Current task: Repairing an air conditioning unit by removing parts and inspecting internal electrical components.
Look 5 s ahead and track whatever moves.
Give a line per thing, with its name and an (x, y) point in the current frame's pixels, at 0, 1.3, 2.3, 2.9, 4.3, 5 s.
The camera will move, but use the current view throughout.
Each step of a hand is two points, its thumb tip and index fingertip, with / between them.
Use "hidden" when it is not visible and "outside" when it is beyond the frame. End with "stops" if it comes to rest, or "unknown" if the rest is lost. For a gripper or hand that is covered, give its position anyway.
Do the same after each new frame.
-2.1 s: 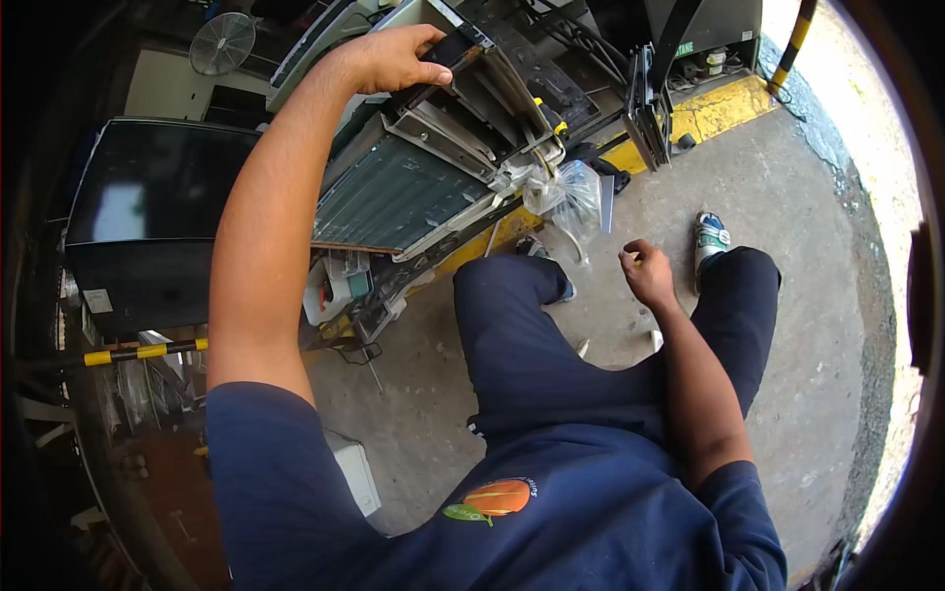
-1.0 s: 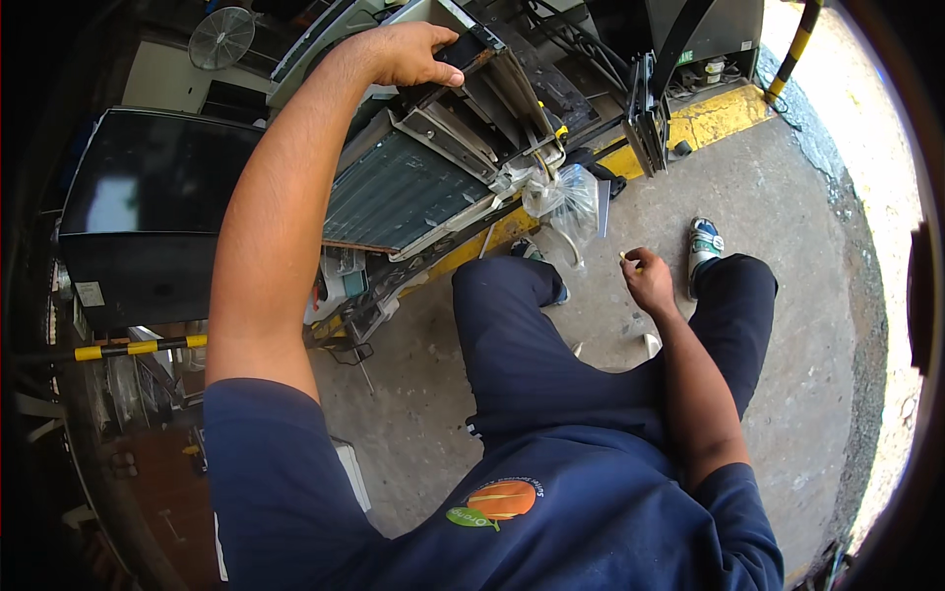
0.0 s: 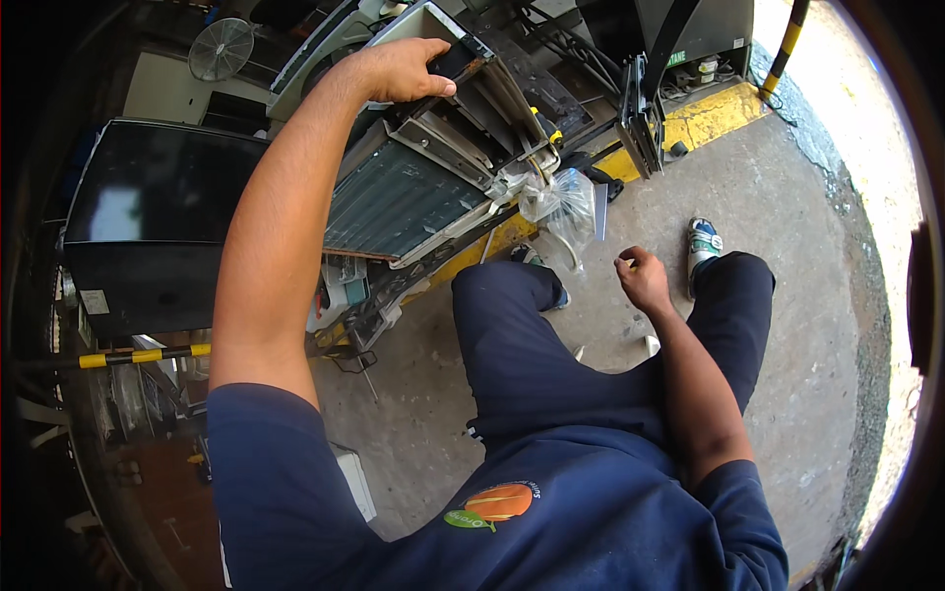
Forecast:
long screwdriver with black and yellow handle: (626, 263) (633, 144) hidden (665, 184) hidden hidden
left hand: (442, 90)/(441, 59) (440, 90)/(442, 61) (481, 75)/(445, 57) (480, 66)/(441, 55) (485, 73)/(448, 55) (448, 39)/(468, 51)
right hand: (618, 261)/(624, 259) (497, 81)/(517, 89) (497, 84)/(519, 91) (493, 79)/(517, 88) (506, 83)/(517, 80) (515, 82)/(483, 53)

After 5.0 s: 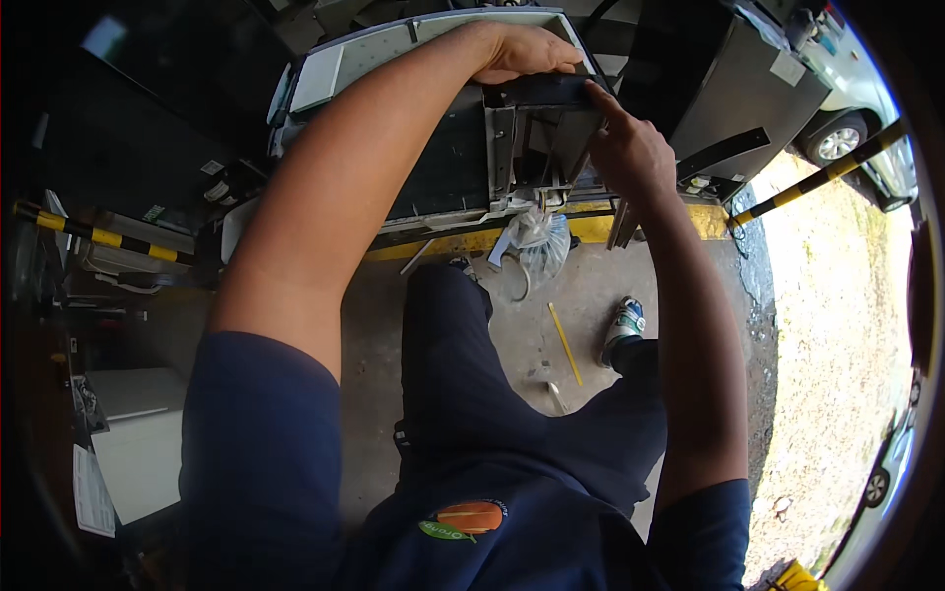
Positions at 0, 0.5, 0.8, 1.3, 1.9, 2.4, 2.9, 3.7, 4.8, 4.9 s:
left hand: (586, 64)/(577, 79) (579, 123)/(564, 88) (580, 120)/(565, 83) (568, 118)/(550, 83) (552, 112)/(543, 69) (647, 54)/(590, 1) (639, 69)/(589, 27) (640, 66)/(592, 27) (635, 63)/(589, 30) (641, 66)/(595, 34)
right hand: (607, 133)/(593, 91) (610, 133)/(595, 93) (618, 129)/(617, 87) (630, 287)/(630, 274) (556, 337)/(554, 327) (562, 330)/(558, 324) (568, 338)/(567, 331) (576, 333)/(573, 328) stops

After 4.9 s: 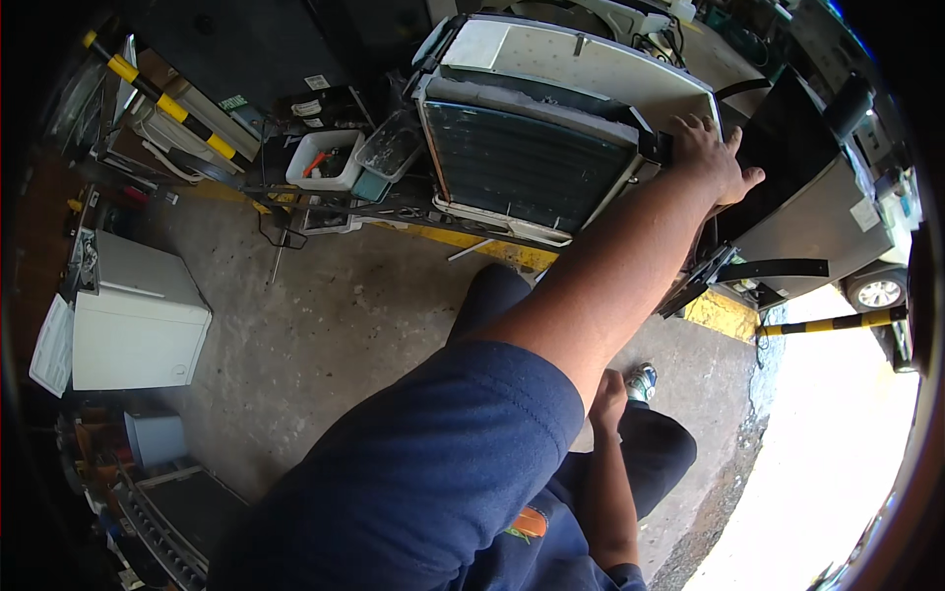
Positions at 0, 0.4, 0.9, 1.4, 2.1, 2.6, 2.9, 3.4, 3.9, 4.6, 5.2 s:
long screwdriver with black and yellow handle: hidden hidden hidden hidden hidden hidden hidden (420, 311) (275, 227) (277, 184) (279, 187)
left hand: (760, 172)/(731, 124) (778, 280)/(763, 229) (745, 141)/(712, 107) (743, 218)/(751, 154) (427, 436)/(424, 431) (419, 377)/(420, 381) (431, 401)/(429, 403) (318, 367)/(319, 365) (298, 246)/(293, 220) (317, 193)/(316, 183) (311, 187)/(308, 175)
right hand: (604, 381)/(601, 375) (598, 381)/(601, 374) (603, 365)/(600, 359) (599, 374)/(599, 372) (563, 391)/(566, 384) (541, 389)/(547, 388) (531, 395)/(536, 387) (442, 334)/(442, 316) (246, 271)/(253, 245) (242, 223)/(259, 190) (246, 223)/(257, 191)

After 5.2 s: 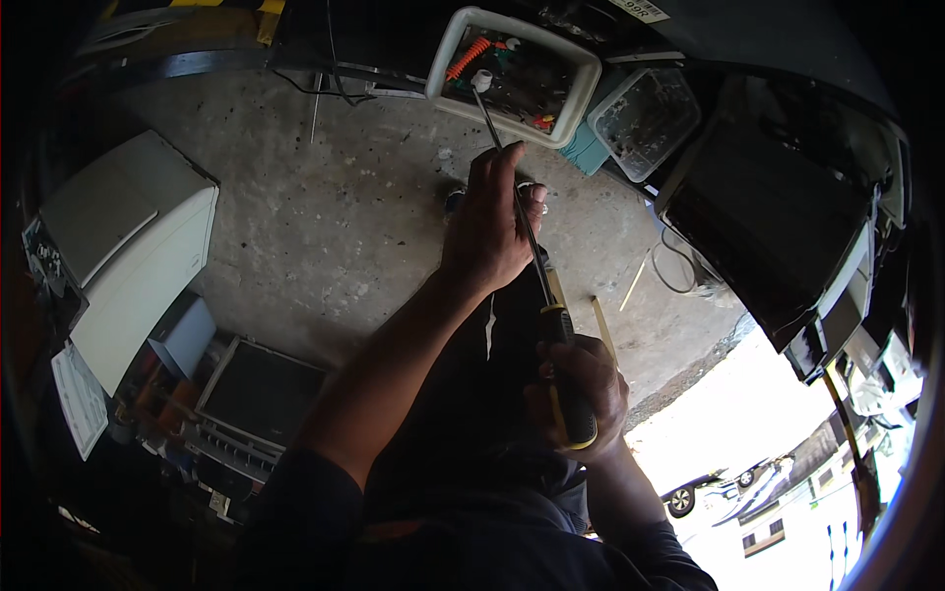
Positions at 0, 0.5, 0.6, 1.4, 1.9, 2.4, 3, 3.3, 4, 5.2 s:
long screwdriver with black and yellow handle: (540, 272) (565, 288) (581, 281) (565, 215) (581, 230) (562, 217) (577, 259) (584, 261) (579, 258) (573, 250)
left hand: (539, 195)/(520, 151) (544, 208)/(529, 159) (549, 209)/(539, 162) (539, 146)/(518, 103) (554, 158)/(537, 119) (540, 140)/(517, 108) (529, 178)/(514, 134) (528, 184)/(505, 136) (491, 206)/(483, 182) (466, 256)/(460, 236)
right hand: (530, 387)/(552, 349) (546, 399)/(582, 352) (565, 407)/(608, 358) (555, 322)/(591, 270) (571, 328)/(610, 281) (548, 324)/(584, 275) (559, 355)/(596, 306) (566, 362)/(601, 318) (557, 349)/(586, 315) (560, 334)/(584, 300)

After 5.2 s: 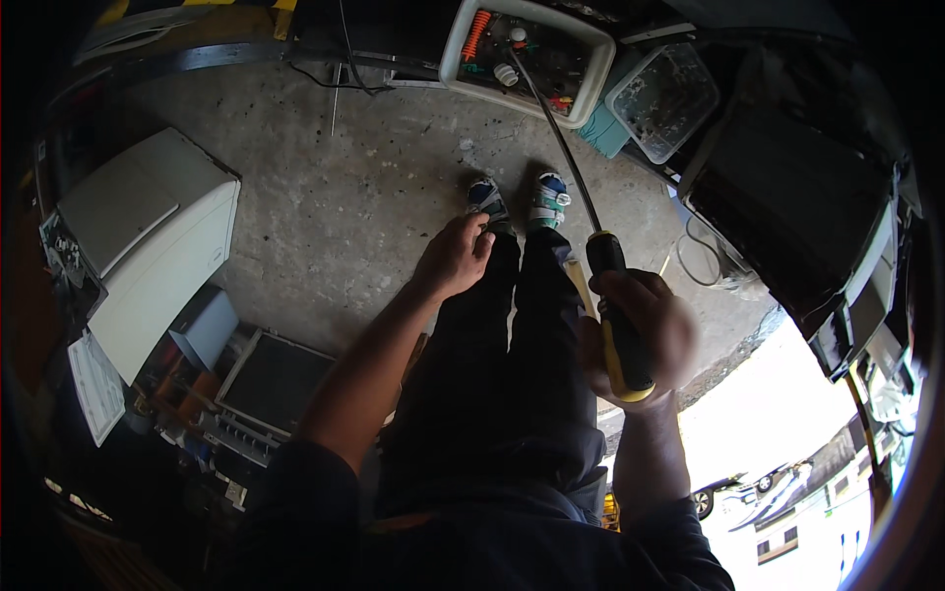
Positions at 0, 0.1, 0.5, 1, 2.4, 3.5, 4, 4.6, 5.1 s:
long screwdriver with black and yellow handle: (594, 222) (610, 213) (620, 225) (593, 277) (559, 307) (540, 308) (567, 332) (640, 388) (661, 392)
left hand: (488, 240)/(482, 221) (489, 241)/(483, 221) (489, 247)/(483, 226) (485, 190)/(491, 190) (504, 37)/(496, 34) (481, 96)/(498, 88) (436, 243)/(440, 231) (353, 259)/(353, 250) (415, 241)/(413, 227)
right hand: (581, 312)/(605, 273) (583, 312)/(608, 273) (586, 311)/(613, 273) (571, 377)/(594, 349) (565, 410)/(565, 393) (555, 406)/(552, 391) (573, 423)/(572, 404) (638, 418)/(643, 407) (657, 416)/(646, 420)

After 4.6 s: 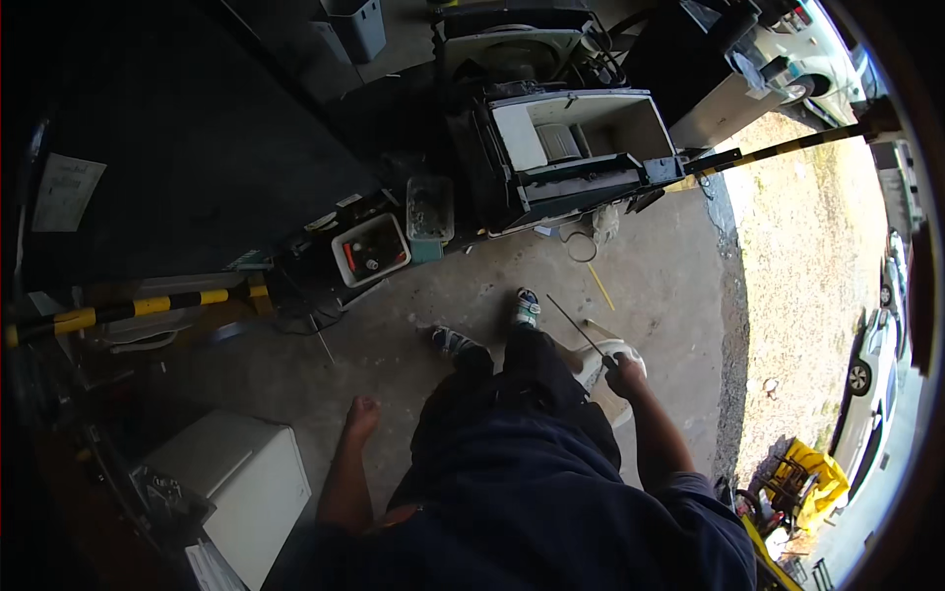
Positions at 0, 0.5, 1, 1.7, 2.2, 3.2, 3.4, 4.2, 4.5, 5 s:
long screwdriver with black and yellow handle: (594, 346) (622, 336) (644, 342) (644, 367) (610, 408) (600, 384) (599, 399) (649, 342) (675, 319) (668, 337)
left hand: (372, 403)/(371, 401) (392, 369)/(388, 365) (462, 315)/(453, 311) (579, 186)/(575, 160) (548, 148)/(542, 108) (672, 144)/(663, 138) (657, 217)/(662, 211) (611, 254)/(610, 239) (605, 278)/(598, 259) (583, 272)/(574, 251)
right hand: (613, 363)/(614, 355) (638, 351)/(640, 363) (658, 362)/(656, 374) (651, 386)/(645, 395) (629, 418)/(623, 426) (613, 414)/(609, 419) (608, 438)/(603, 443) (664, 353)/(661, 364) (684, 338)/(682, 348) (677, 352)/(675, 359)

